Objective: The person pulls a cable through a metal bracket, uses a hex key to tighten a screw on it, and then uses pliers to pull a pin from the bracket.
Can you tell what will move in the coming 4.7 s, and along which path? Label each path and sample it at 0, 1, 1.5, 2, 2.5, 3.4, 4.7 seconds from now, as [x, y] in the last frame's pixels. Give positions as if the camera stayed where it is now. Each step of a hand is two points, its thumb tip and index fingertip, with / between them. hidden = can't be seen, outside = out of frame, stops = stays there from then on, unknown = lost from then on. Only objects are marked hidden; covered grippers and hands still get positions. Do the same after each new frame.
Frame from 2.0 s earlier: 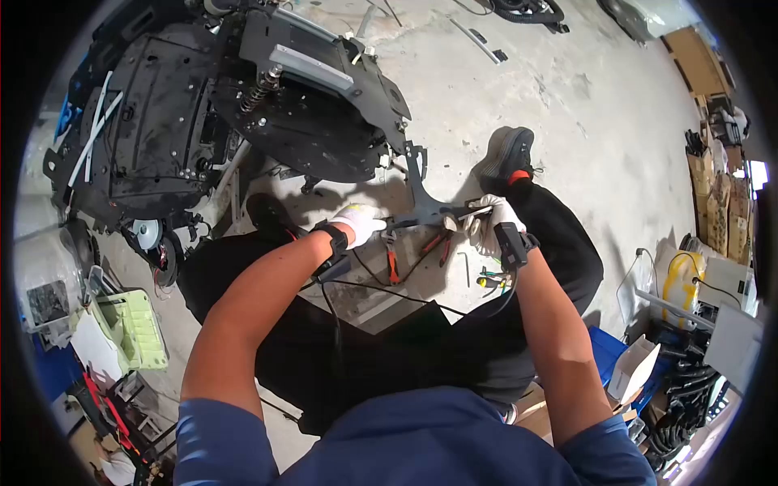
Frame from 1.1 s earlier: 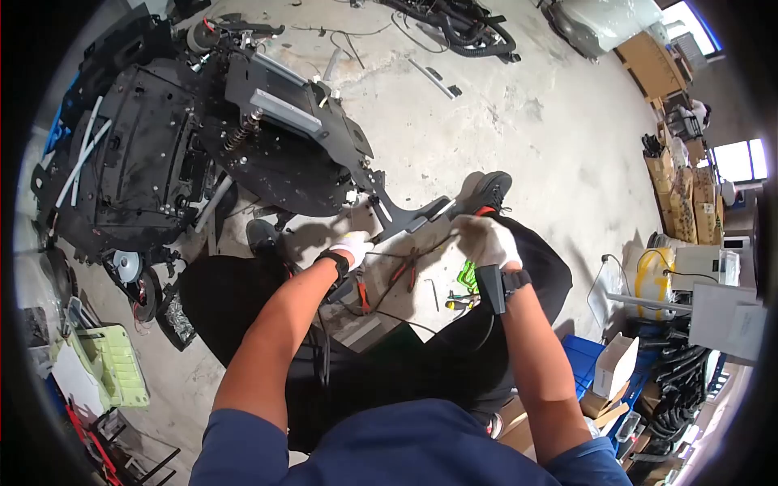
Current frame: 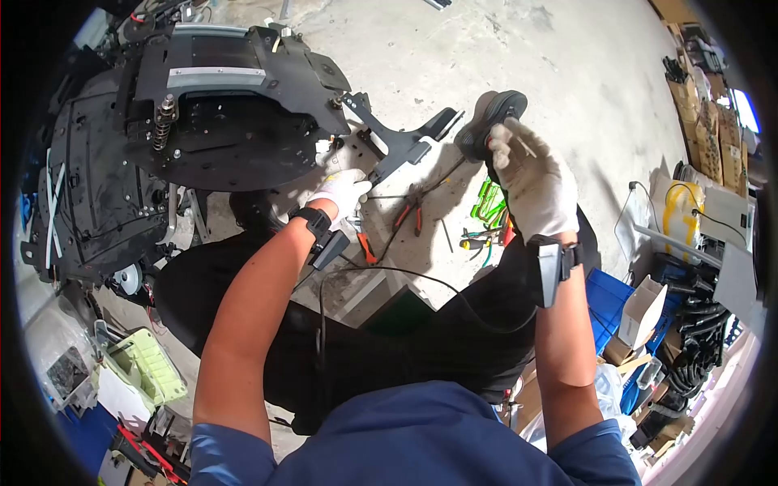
black T-shaped metal bracket: [401, 147] [397, 156] [399, 143] [397, 134] [365, 111] [394, 90] [380, 78]
thin black cable with yellow band: [433, 187] [433, 187] [433, 187] [444, 176] [435, 149] [462, 221] [454, 158]
orange-handled cutting pliers: [411, 211] [411, 211] [411, 211] [411, 211] [403, 198] [396, 225] [423, 163]
left hand: [370, 186]/[367, 186] [366, 192]/[360, 191] [369, 182]/[365, 180] [372, 174]/[371, 176] [352, 164]/[357, 173] [364, 167]/[366, 173] [355, 152]/[357, 158]
right hand: [538, 139]/[511, 127] [443, 234]/[445, 235] [421, 208]/[427, 216] [428, 185]/[431, 192] [417, 164]/[416, 163] [488, 175]/[469, 184] [470, 143]/[463, 150]

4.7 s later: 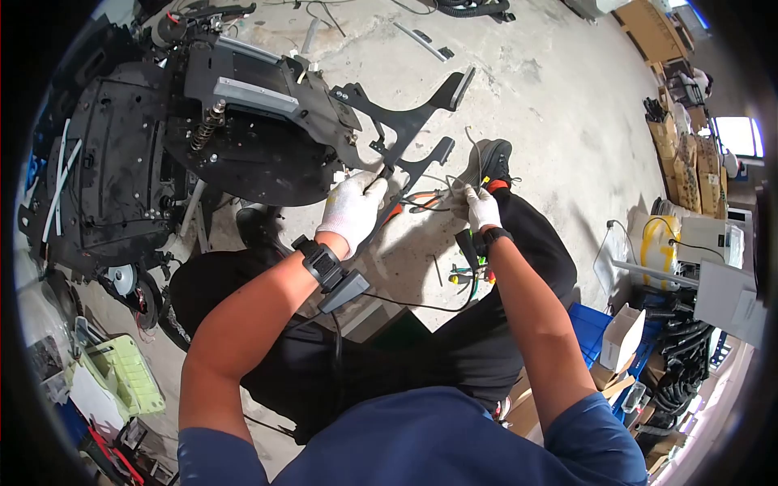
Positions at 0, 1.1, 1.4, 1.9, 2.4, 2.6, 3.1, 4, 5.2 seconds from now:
black T-shaped metal bracket: [407, 123] [389, 113] [388, 108] [381, 114] [375, 122] [375, 120] [401, 137] [408, 164] [396, 185]
thin black cable with yellow band: [452, 197] [464, 172] [481, 171] [588, 149] [505, 63] outside hidden hidden hidden
orange-handled cutting pliers: [424, 200] [409, 161] [414, 161] stops
left hand: [382, 181]/[380, 187] [371, 175]/[372, 180] [372, 170]/[372, 177] [369, 174]/[368, 177] [362, 181]/[362, 183] [362, 178]/[362, 179] [383, 191]/[381, 193] [385, 209]/[380, 207] [372, 222]/[368, 225]
right hand: [467, 184]/[461, 190] [486, 155]/[478, 157] [492, 162]/[481, 167] [576, 135]/[551, 135] [511, 35]/[503, 49] outside [558, 15]/[557, 11] [604, 90]/[592, 71] [457, 140]/[455, 140]

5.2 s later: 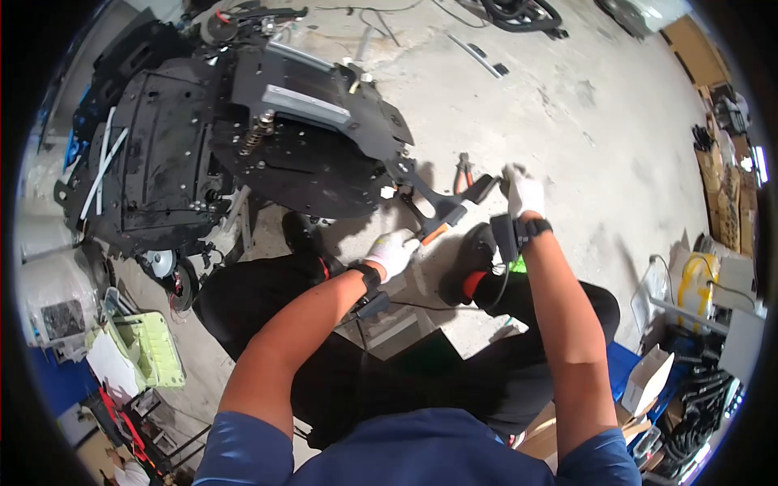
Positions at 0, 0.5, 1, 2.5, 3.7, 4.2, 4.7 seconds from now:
black T-shaped metal bracket: [444, 207] [437, 211] [437, 212] [409, 209] [408, 216] [406, 219] [414, 217]
left hand: [416, 241]/[411, 244] [411, 246]/[410, 247] [418, 249]/[411, 246] [405, 236]/[410, 242] [403, 253]/[401, 255] [402, 258]/[400, 255] [408, 253]/[407, 250]
right hand: [508, 165]/[506, 165] [666, 41]/[671, 44] unknown

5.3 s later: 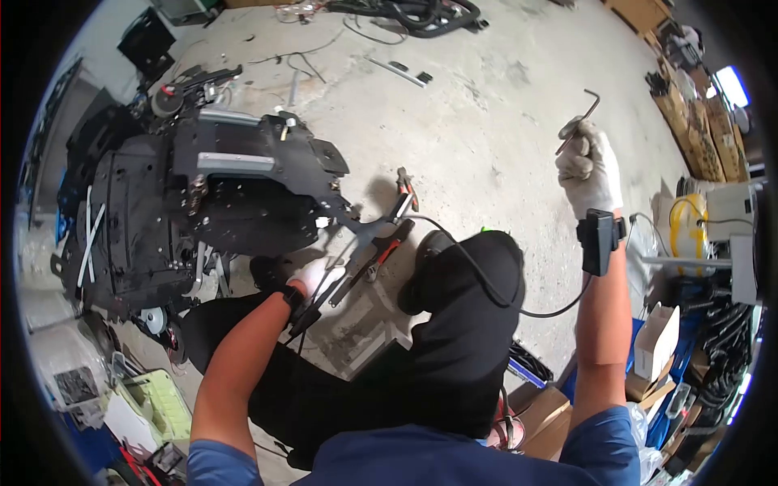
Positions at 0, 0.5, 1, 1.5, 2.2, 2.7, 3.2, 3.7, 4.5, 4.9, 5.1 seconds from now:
black T-shaped metal bracket: [363, 232] [357, 238] [338, 229] [361, 230] stops
L-shaped hex key: [580, 120] [420, 161] [364, 190] [372, 213] [331, 193] [327, 194] [313, 199] [309, 152] [581, 169] [663, 194] [569, 255]
left hand: [341, 272]/[340, 268] [343, 254]/[343, 240] [356, 234]/[360, 231] [352, 246]/[351, 234] [357, 260]/[359, 254] [358, 260]/[359, 254] [357, 262]/[356, 254] [350, 251]/[349, 246] [395, 329]/[406, 299] [354, 292]/[360, 286] [305, 312]/[313, 305]
right hand: [583, 125]/[574, 136] [433, 160]/[427, 173] [360, 203]/[359, 212] [370, 210]/[380, 224] [333, 183]/[339, 186] [327, 185]/[336, 187] [322, 192]/[316, 192] [327, 133]/[324, 137] [704, 128]/[692, 115] [667, 228]/[663, 220] [576, 269]/[568, 265]

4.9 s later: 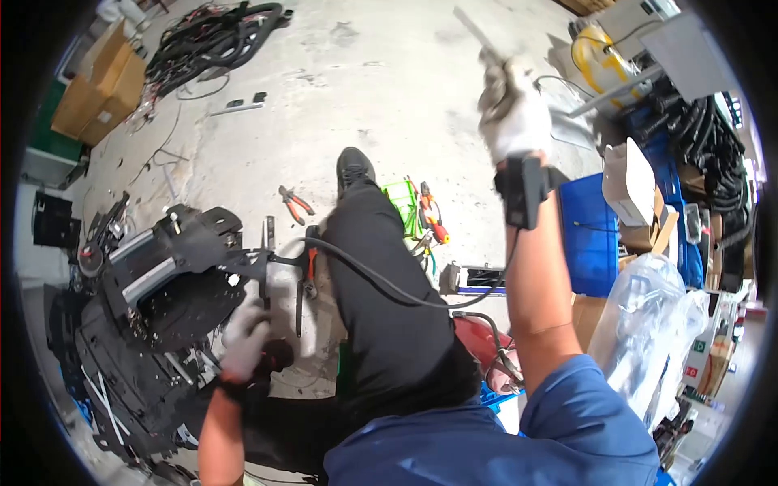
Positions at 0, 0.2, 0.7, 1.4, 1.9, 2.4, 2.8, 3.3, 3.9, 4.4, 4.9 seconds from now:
L-shaped hex key: [479, 35] [456, 164] [410, 239] hidden hidden hidden hidden hidden hidden hidden hidden
L-shaped hex key: hidden hidden hidden hidden hidden hidden [417, 187] [412, 131] [192, 244] [152, 293] [104, 102]
left hand: [263, 327]/[265, 319] [201, 370]/[201, 362] [244, 333]/[235, 336] [254, 336]/[250, 333] [260, 336]/[258, 331] [258, 333]/[254, 330] [254, 348]/[255, 341] [238, 342]/[238, 324] [239, 326]/[236, 310] [236, 318]/[232, 298] [260, 345]/[259, 334]
right hand: [513, 65]/[504, 61] [472, 173]/[462, 173] [412, 236]/[410, 240] [396, 209]/[398, 212] [402, 201]/[407, 205] [395, 204]/[401, 207] [411, 183]/[409, 187] [427, 102]/[423, 104] [173, 223]/[181, 228] [128, 261]/[133, 266] [73, 90]/[86, 84]

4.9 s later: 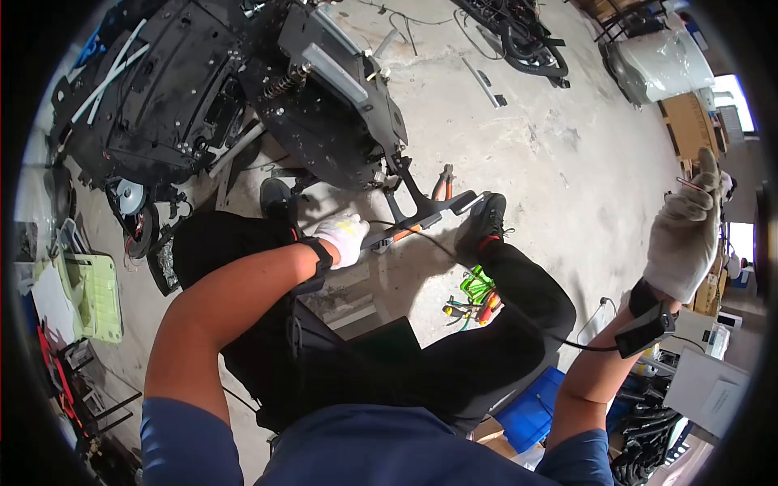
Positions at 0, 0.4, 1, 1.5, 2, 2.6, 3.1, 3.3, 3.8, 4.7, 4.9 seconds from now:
L-shaped hex key: [694, 186] [637, 196] [428, 165] [411, 154] [411, 153] [406, 153] [401, 154] [399, 155] [401, 158] [431, 151] [446, 162]
left hand: [351, 248]/[358, 238] [367, 260]/[356, 249] [389, 239]/[388, 217] [392, 227]/[392, 212] [387, 218]/[388, 209] [382, 214]/[388, 203] [397, 172]/[392, 164] [400, 174]/[391, 170] [396, 179]/[391, 166] [382, 235]/[372, 234] [374, 236]/[368, 240]
right hand: [717, 195]/[700, 152] [679, 196]/[660, 166] [444, 145]/[436, 145] [416, 143]/[412, 143] [418, 142]/[415, 141] [412, 146]/[413, 144] [406, 150]/[408, 149] [402, 150]/[405, 149] [401, 152]/[406, 156] [452, 122]/[433, 128] [467, 133]/[448, 135]

